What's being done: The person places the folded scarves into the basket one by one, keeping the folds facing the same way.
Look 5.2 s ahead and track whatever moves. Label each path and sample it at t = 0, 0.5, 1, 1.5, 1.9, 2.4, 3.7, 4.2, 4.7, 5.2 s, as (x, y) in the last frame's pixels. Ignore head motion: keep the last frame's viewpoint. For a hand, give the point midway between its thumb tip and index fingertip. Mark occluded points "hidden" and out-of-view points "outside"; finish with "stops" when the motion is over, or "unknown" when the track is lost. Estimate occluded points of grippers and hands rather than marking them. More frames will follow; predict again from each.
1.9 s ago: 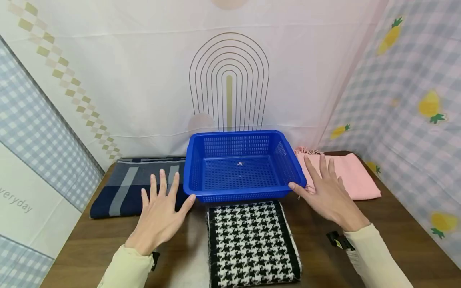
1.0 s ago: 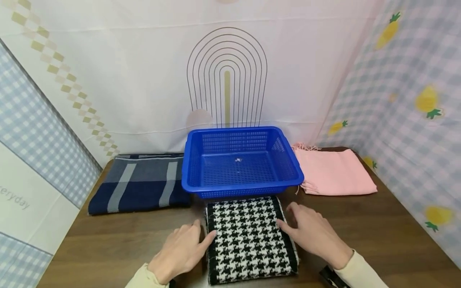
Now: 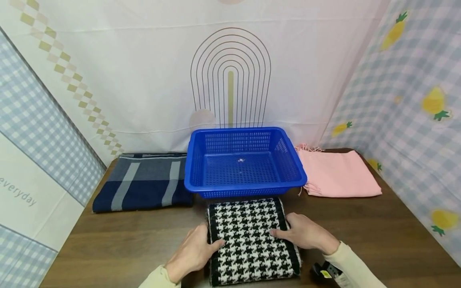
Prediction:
black and white houndstooth scarf: (251, 240) (253, 241) (253, 241) (253, 239) (254, 229) (254, 221) (248, 172) (245, 164) (245, 159) (245, 157)
left hand: (223, 236) (222, 244) (222, 240) (218, 227) (221, 217) (218, 199) (211, 158) (211, 151) (213, 144) (213, 145)
right hand: (280, 231) (281, 232) (284, 231) (287, 228) (294, 219) (296, 210) (279, 165) (275, 154) (274, 147) (275, 145)

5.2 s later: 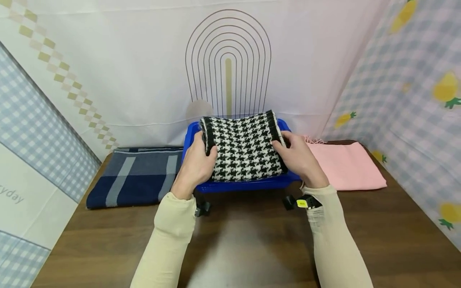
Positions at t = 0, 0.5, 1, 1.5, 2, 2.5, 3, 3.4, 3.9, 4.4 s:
black and white houndstooth scarf: (243, 149) (243, 149) (243, 147) (244, 153) (241, 158) (240, 161) (238, 164) stops
left hand: (210, 136) (209, 138) (220, 146) (225, 150) (224, 154) (223, 157) (221, 159) (224, 162) (225, 163) (236, 154)
right hand: (273, 136) (275, 135) (276, 137) (273, 142) (265, 152) (261, 154) (261, 157) (260, 163) (260, 165) (274, 160)

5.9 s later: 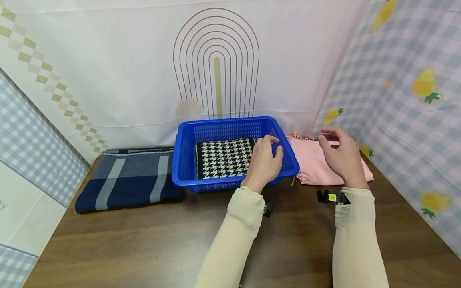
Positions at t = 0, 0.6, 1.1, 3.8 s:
pink fringed scarf: (324, 162) (324, 162) (324, 162) (329, 173)
left hand: (280, 142) (301, 144) (322, 152) unknown
right hand: (321, 132) (341, 137) (349, 144) (359, 181)

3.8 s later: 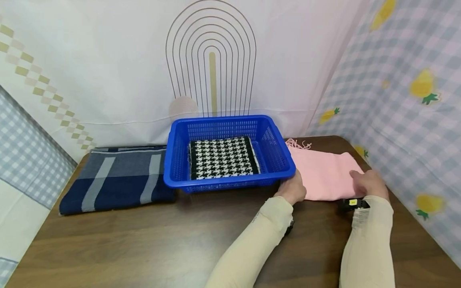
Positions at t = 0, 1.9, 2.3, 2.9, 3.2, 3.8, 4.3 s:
pink fringed scarf: (326, 174) (337, 167) (343, 161) (349, 148) (341, 144) (324, 135) hidden
right hand: (355, 182) (370, 161) (379, 155) (383, 142) (377, 135) (361, 127) unknown

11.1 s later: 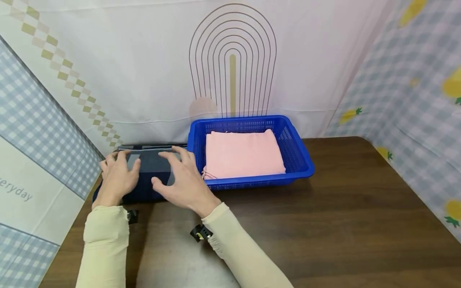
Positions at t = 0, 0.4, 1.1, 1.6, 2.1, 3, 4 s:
navy and grey plaid scarf: (146, 172) (146, 172) (146, 172) (146, 172) (146, 173) (135, 166) (125, 151)
left hand: (136, 153) (121, 165) (117, 176) (114, 178) (116, 177) (98, 167) (85, 153)
right hand: (159, 165) (144, 179) (171, 179) (180, 178) (178, 180) (167, 172) (168, 156)

